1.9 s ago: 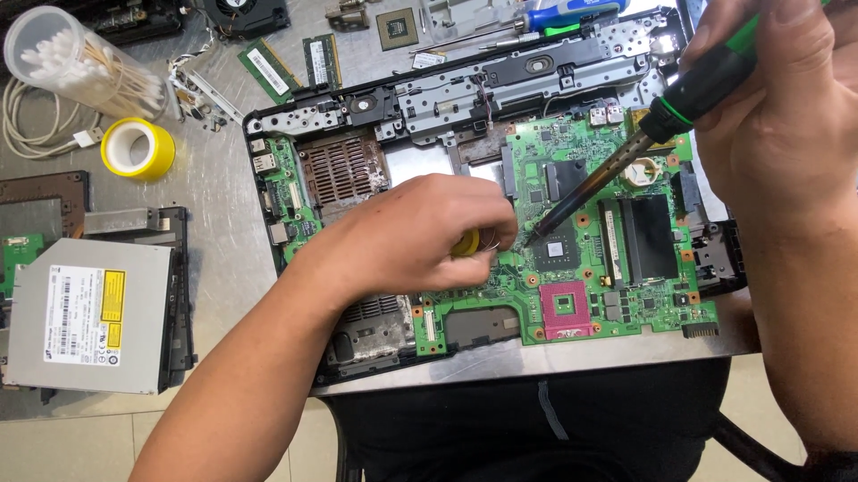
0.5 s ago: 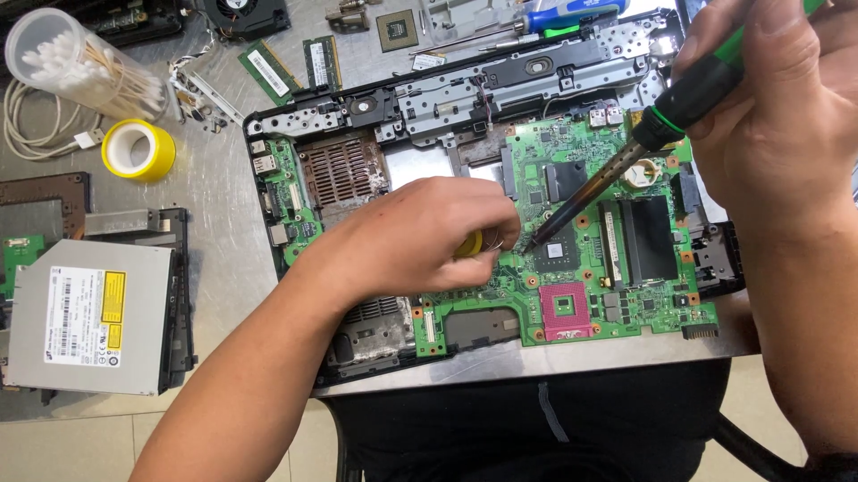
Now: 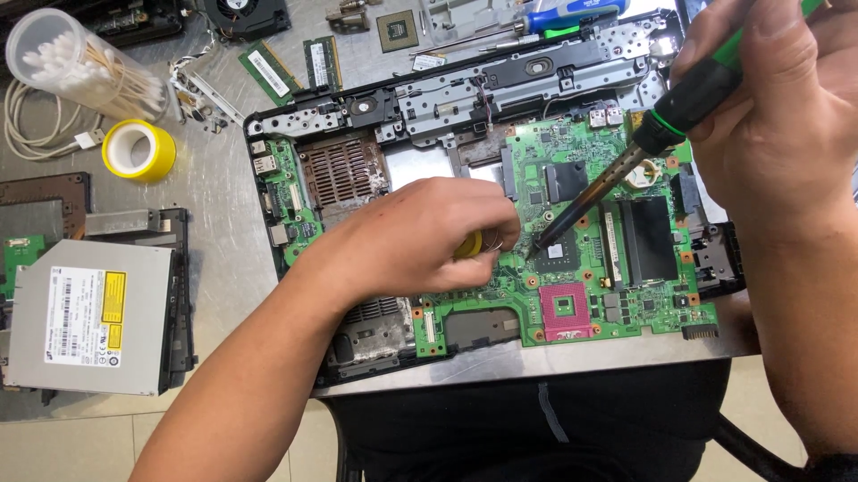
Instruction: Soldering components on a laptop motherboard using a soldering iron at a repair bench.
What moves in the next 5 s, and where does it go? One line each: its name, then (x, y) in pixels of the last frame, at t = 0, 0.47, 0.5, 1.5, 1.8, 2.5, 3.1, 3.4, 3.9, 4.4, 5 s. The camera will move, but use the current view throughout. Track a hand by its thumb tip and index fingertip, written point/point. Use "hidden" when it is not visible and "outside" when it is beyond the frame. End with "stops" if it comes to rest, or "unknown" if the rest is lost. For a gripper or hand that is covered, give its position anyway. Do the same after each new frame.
yellow spool of solder wire: (469, 245) (470, 245) (470, 245) (473, 246) (472, 246) (472, 246) (475, 248) (475, 249) (465, 247) (454, 233) (455, 234)
right hand: outside/(734, 34) (767, 2)/(716, 43) outside/(712, 48) outside/(718, 40) outside/(707, 51) outside/(728, 26) outside/(719, 32) outside/(737, 10) outside/(720, 45) outside outside

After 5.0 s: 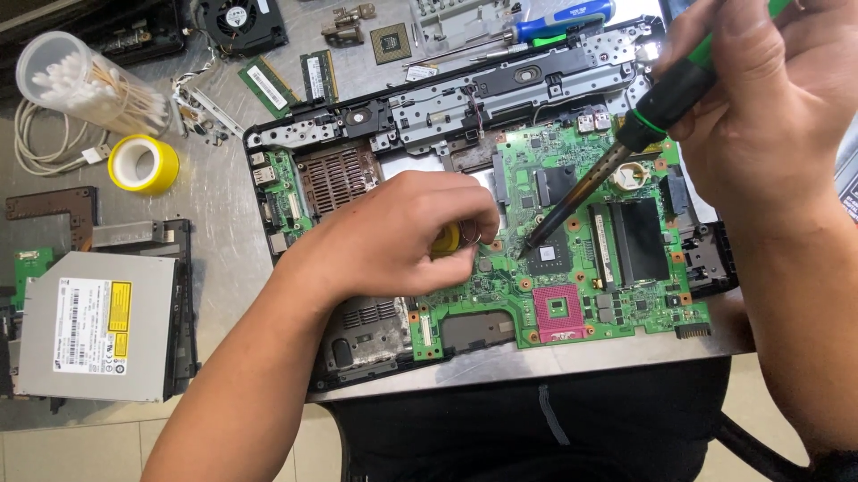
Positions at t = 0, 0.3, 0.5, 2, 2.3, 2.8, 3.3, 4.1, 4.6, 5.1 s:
green and black soldering iron: (641, 131) (643, 129) (643, 127) (630, 130) (645, 118) (721, 49) (739, 31) (733, 38) (724, 59) (635, 121)
yellow spool of solder wire: (448, 238) (449, 238) (449, 238) (448, 239) (448, 239) (433, 198) (425, 162) (385, 145) (346, 139) (359, 151)
left hand: (462, 248)/(479, 243) (460, 248)/(475, 244) (460, 248)/(475, 244) (463, 249)/(473, 245) (462, 250)/(474, 245) (471, 205)/(486, 148) (457, 171)/(482, 122) (408, 101)/(402, 53) (353, 102)/(361, 101) (376, 89)/(377, 117)
right hand: outside outside outside/(730, 4) outside outside outside outside outside outside (714, 4)/(682, 25)

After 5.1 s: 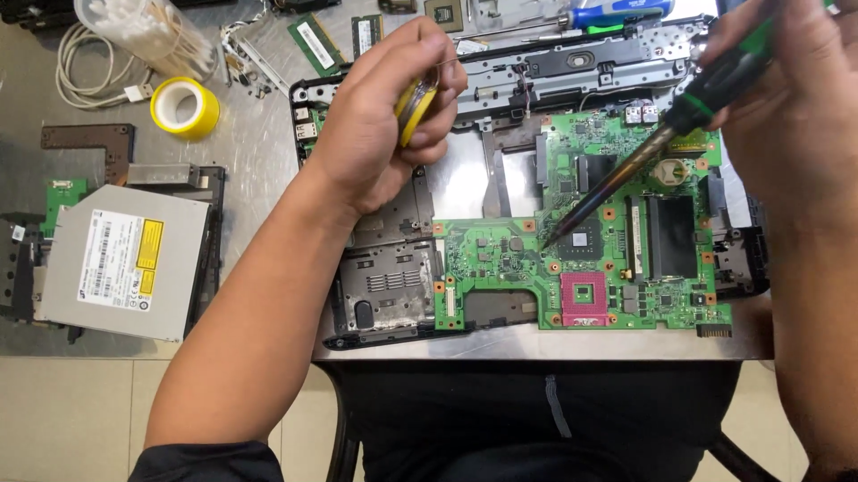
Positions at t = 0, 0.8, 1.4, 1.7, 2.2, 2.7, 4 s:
green and black soldering iron: (684, 115) (643, 150) (641, 142) (637, 140) (631, 144) (622, 142) (617, 138)
yellow spool of solder wire: (417, 107) (436, 132) (435, 134) (435, 133) (434, 134) (435, 135) (474, 162)
left hand: (444, 46)/(440, 75) (470, 70)/(458, 110) (467, 71)/(456, 107) (467, 73)/(455, 106) (468, 74)/(456, 107) (470, 72)/(457, 110) (506, 102)/(489, 137)
right hand: (786, 1)/(746, 21) (710, 53)/(666, 83) (698, 48)/(659, 87) (692, 48)/(658, 73) (677, 47)/(652, 93) (664, 52)/(635, 93) (666, 42)/(627, 87)

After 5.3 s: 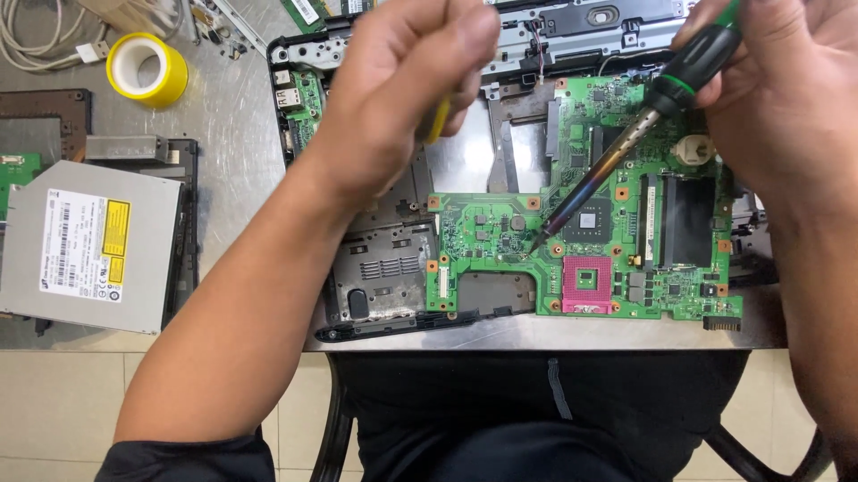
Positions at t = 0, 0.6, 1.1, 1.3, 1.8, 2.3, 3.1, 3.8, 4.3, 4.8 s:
green and black soldering iron: (666, 96) (787, 47) (787, 46) (791, 45) (791, 44) (790, 41) (798, 40) (818, 28) (839, 18) (835, 20)
yellow spool of solder wire: (437, 119) hidden hidden hidden hidden hidden hidden hidden (471, 164) (467, 156)
left hand: (491, 44)/(471, 79) (509, 264)/(519, 245) (515, 261)/(506, 236) (522, 264)/(510, 239) (516, 260)/(517, 230) (519, 249)/(511, 238) (517, 253)/(530, 233) (523, 255)/(530, 242) (548, 177)/(531, 192) (529, 210)/(551, 210)
right hand: outside/(709, 18) outside outside outside outside outside outside outside outside outside

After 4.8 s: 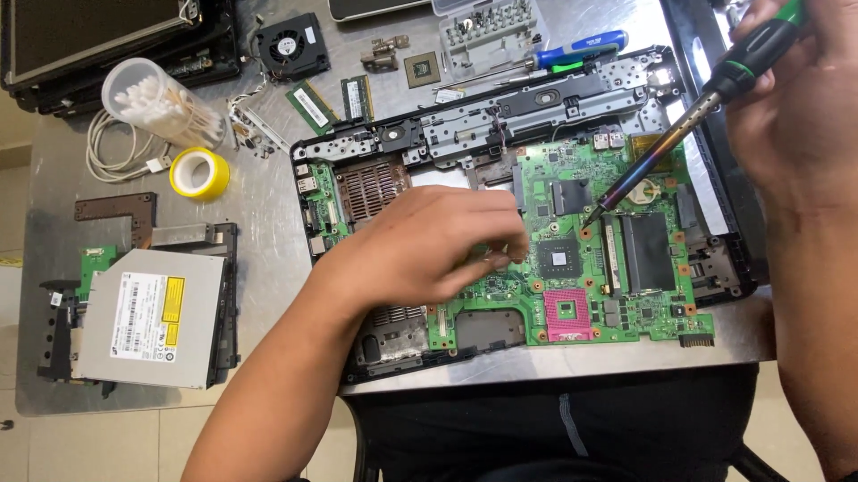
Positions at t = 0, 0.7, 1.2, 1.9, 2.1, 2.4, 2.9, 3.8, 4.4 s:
green and black soldering iron: (719, 88) (741, 72) outside outside outside outside outside (820, 269) (836, 280)
yellow spool of solder wire: (439, 221) (438, 213) (423, 192) (419, 197) (420, 204) (426, 210) hidden hidden hidden
left hand: (500, 257)/(516, 255) (495, 244)/(459, 213) (478, 203)/(468, 152) (470, 211)/(446, 205) (473, 234)/(440, 211) (487, 219)/(441, 215) (503, 262)/(485, 241) (504, 291)/(501, 281) (509, 299)/(500, 282)
right hand: outside/(768, 19) outside outside outside outside outside outside outside outside

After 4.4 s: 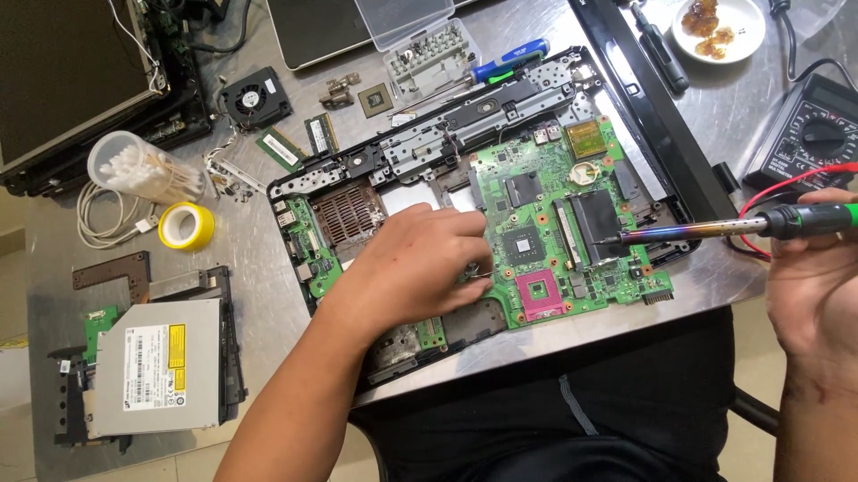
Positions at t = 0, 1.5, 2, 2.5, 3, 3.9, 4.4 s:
green and black soldering iron: (775, 222) (796, 202) (797, 210) (775, 209) outside outside outside
left hand: (486, 290)/(475, 276) (498, 257)/(472, 244) (480, 272)/(480, 265) (482, 299)/(473, 287) (490, 277)/(491, 272) (711, 48)/(698, 37) (755, 12)/(751, 19)
right hand: outside/(833, 205) outside outside/(851, 193) outside/(841, 192) outside outside outside

